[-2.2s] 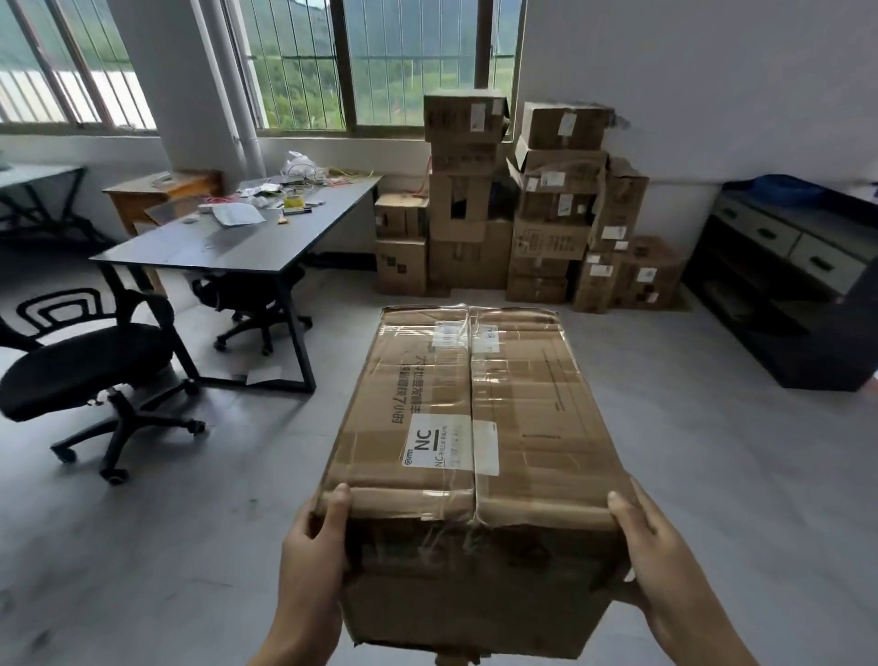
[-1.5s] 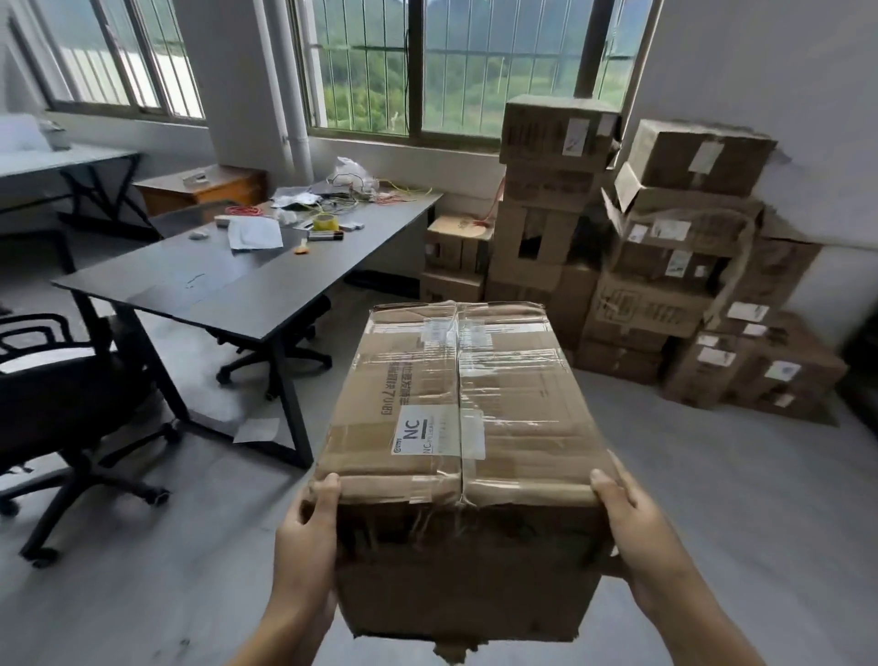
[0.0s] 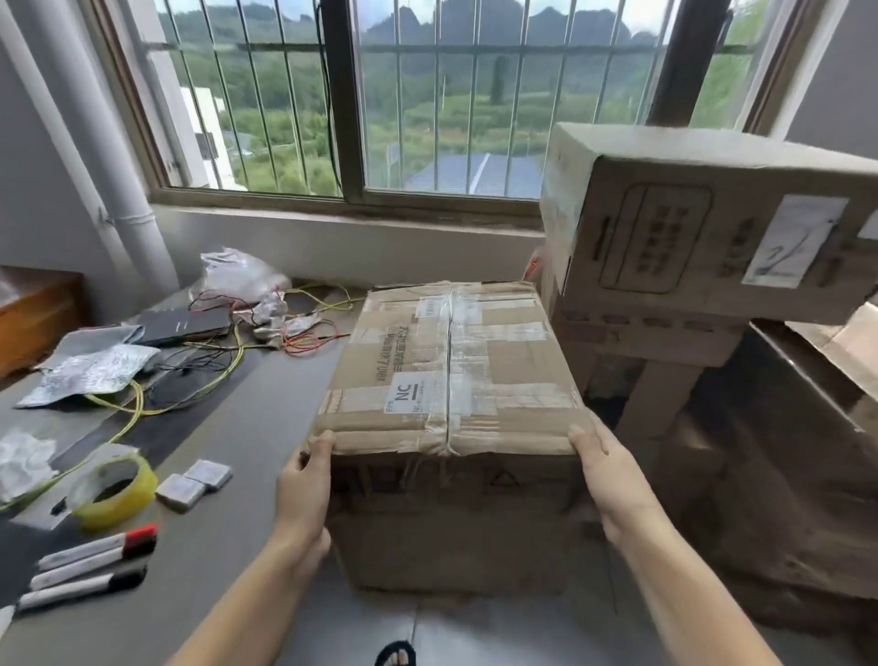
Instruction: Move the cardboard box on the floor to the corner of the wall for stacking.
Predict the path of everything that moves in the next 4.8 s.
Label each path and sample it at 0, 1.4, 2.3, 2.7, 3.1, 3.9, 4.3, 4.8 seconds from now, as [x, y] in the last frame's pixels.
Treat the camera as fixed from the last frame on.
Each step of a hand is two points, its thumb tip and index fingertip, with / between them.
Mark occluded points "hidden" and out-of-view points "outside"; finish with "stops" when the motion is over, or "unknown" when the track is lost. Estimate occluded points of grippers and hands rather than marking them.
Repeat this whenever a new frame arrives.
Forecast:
taped cardboard box with NC label: [453, 419] [469, 278] [504, 377] hidden hidden hidden hidden hidden
left hand: [331, 428]/[342, 430] [409, 293]/[401, 297] [522, 572]/[574, 545] outside unknown
right hand: [570, 424]/[563, 393] [526, 309]/[533, 317] outside unknown

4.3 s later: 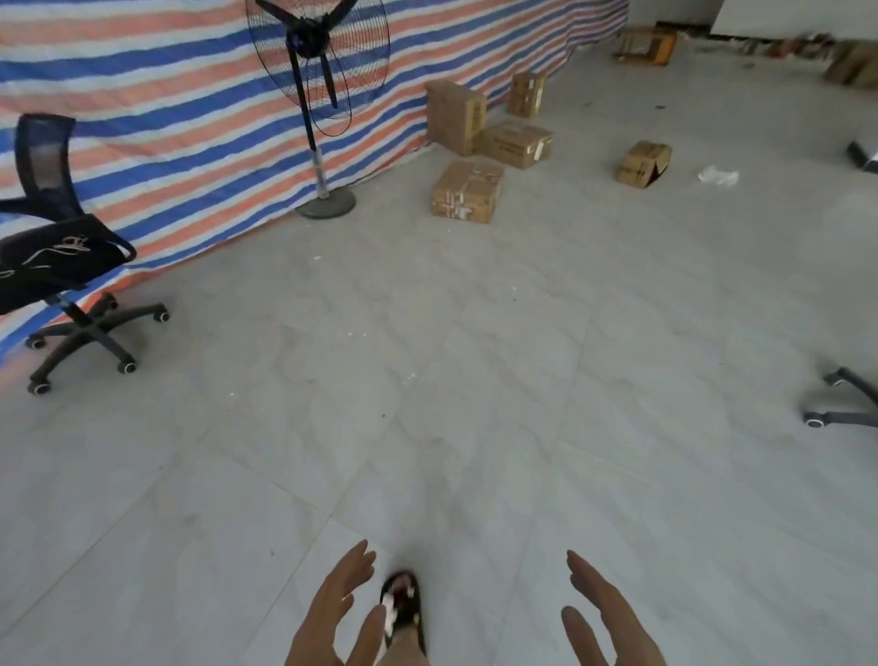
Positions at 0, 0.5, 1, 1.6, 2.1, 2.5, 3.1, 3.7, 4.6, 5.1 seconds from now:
wide flat cardboard box with white tape strips: [468, 191] [468, 191] [468, 191] [468, 191] [468, 191] [468, 191] [468, 191] [471, 187] [494, 107] [497, 88]
left hand: [397, 633]/[364, 551] [406, 286]/[399, 253] [438, 188]/[433, 167] [430, 122]/[427, 102] [435, 91]/[434, 77] [448, 75]/[446, 70] [445, 111]/[444, 112] [440, 185]/[437, 189] [464, 80]/[462, 88] [483, 59]/[483, 63]
right hand: [553, 617]/[568, 559] [501, 258]/[511, 245] [511, 180]/[514, 162] [484, 120]/[484, 117] [482, 91]/[481, 83] [493, 75]/[495, 78] [490, 116]/[493, 120] [489, 194]/[492, 200] [514, 92]/[518, 97] [481, 78]/[487, 86]

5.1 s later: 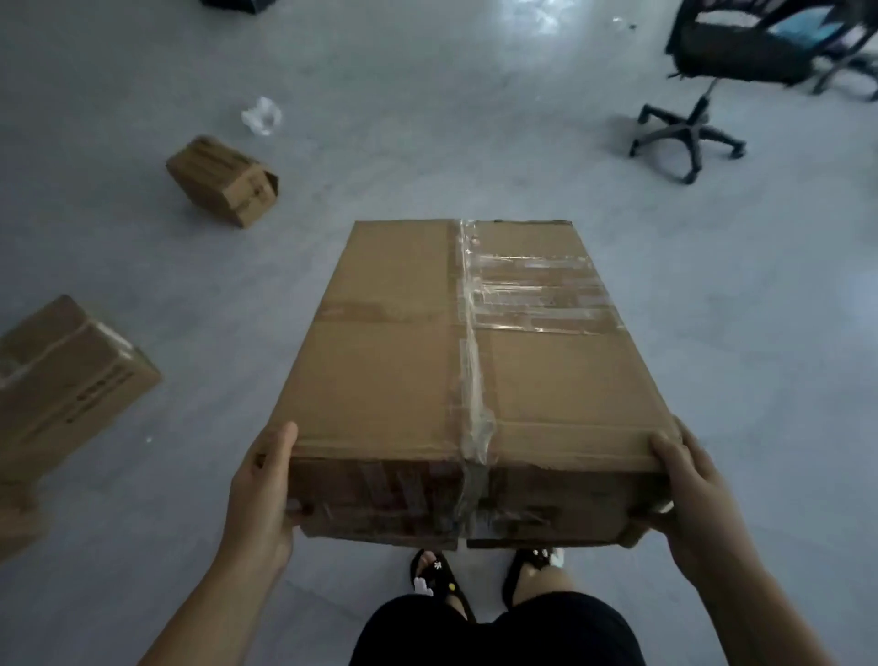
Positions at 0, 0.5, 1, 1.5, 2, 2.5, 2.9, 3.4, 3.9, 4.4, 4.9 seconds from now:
wide flat cardboard box with white tape strips: [469, 378] outside outside outside hidden hidden hidden hidden hidden hidden hidden
left hand: [290, 420]/[289, 422] [837, 488]/[812, 489] outside outside unknown
right hand: [658, 429]/[659, 408] outside unknown

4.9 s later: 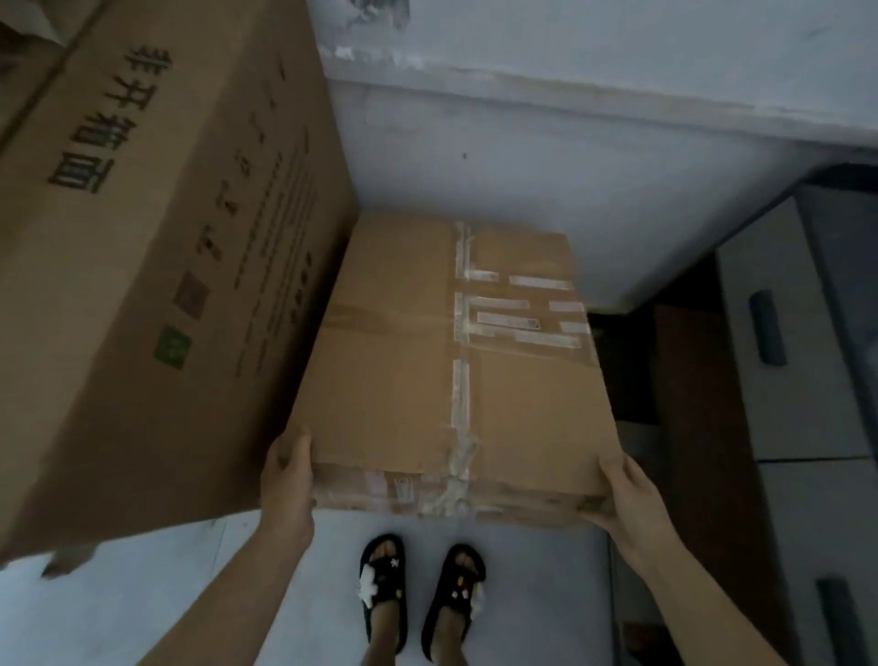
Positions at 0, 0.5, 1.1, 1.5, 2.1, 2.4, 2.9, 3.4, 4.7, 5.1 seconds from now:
wide flat cardboard box with white tape strips: [457, 364] [443, 305] [454, 317] [454, 317] hidden hidden hidden hidden hidden hidden
left hand: [303, 424]/[293, 427] [344, 397]/[334, 392] [329, 463]/[321, 400] outside unknown
right hand: [601, 449]/[597, 441] [551, 412]/[560, 390] [560, 493]/[569, 403] outside/[488, 654] unknown

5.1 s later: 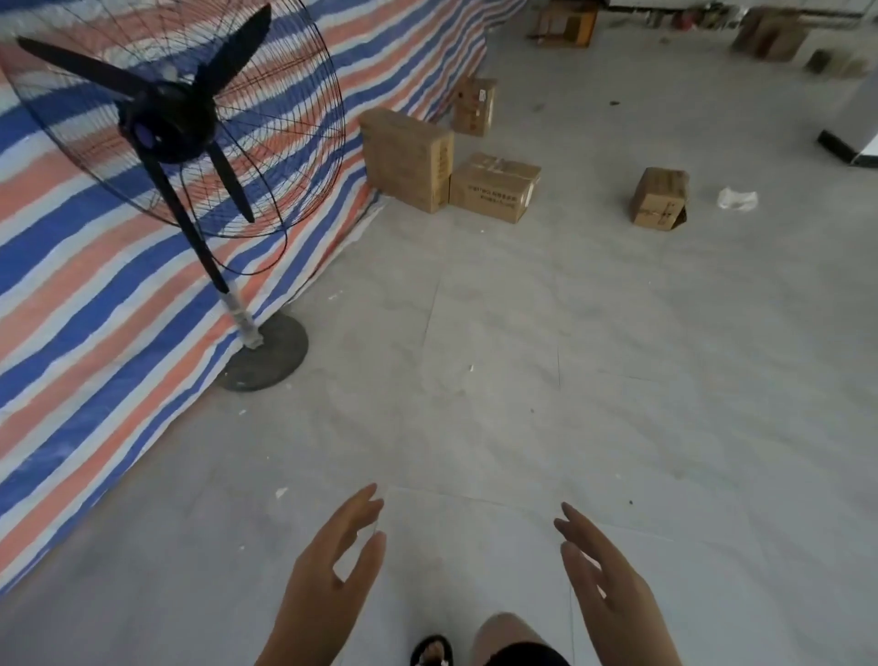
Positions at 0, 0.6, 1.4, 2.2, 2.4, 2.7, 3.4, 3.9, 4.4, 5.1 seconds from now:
tall narrow cardboard box with Chinese print: [406, 158] [406, 158] [406, 158] [406, 158] [406, 158] [406, 158] [393, 144] [408, 128] [465, 150] [554, 181]
left hand: [381, 539]/[388, 489] [422, 214]/[419, 181] [434, 109]/[433, 93] [439, 77]/[435, 70] [433, 84]/[430, 83] [427, 124]/[419, 131] [415, 112]/[413, 115] [439, 65]/[437, 72] [512, 76]/[512, 81] [608, 92]/[604, 99]
right hand: [558, 551]/[564, 506] [510, 220]/[506, 190] [487, 91]/[488, 88] [480, 68]/[479, 73] [464, 69]/[462, 73] [447, 103]/[447, 109] [431, 102]/[428, 106] [436, 57]/[433, 63] [480, 67]/[475, 79] [545, 93]/[543, 104]

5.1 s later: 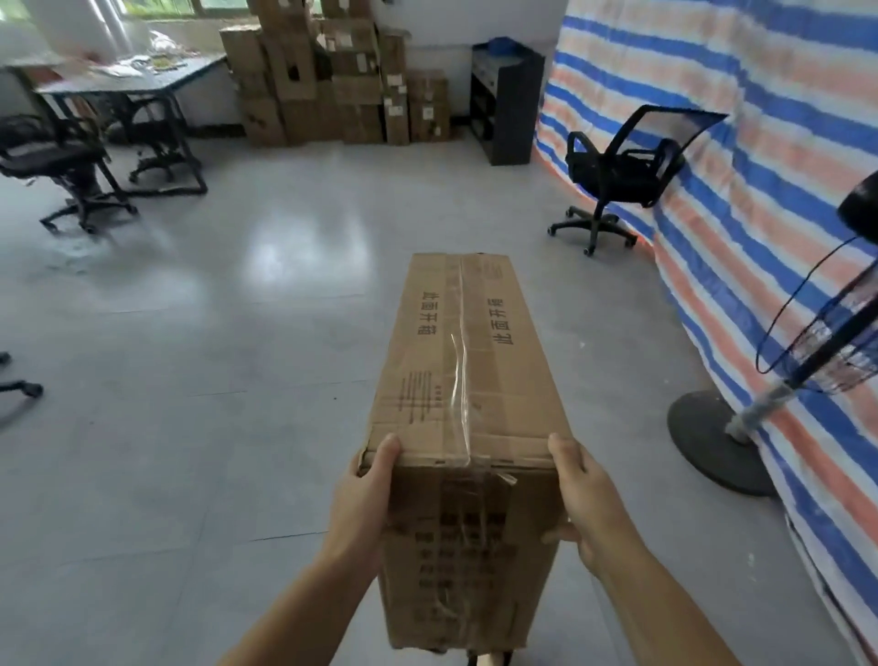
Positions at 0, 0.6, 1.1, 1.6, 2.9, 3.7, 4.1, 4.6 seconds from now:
tall narrow cardboard box with Chinese print: [464, 433] [433, 270] [411, 185] [416, 144] [428, 61] [435, 32] [432, 20] [419, 33]
left hand: [396, 434]/[401, 440] [389, 214]/[392, 219] [366, 121]/[371, 126] [385, 84]/[386, 91] [410, 26]/[412, 27] [419, 8]/[420, 8] [422, 1]/[423, 2] [410, 8]/[410, 12]
right hand: [558, 431]/[550, 436] [475, 203]/[471, 215] [433, 124]/[432, 134] [434, 86]/[434, 94] [441, 25]/[438, 29] [445, 7]/[443, 8] outside [431, 11]/[432, 14]

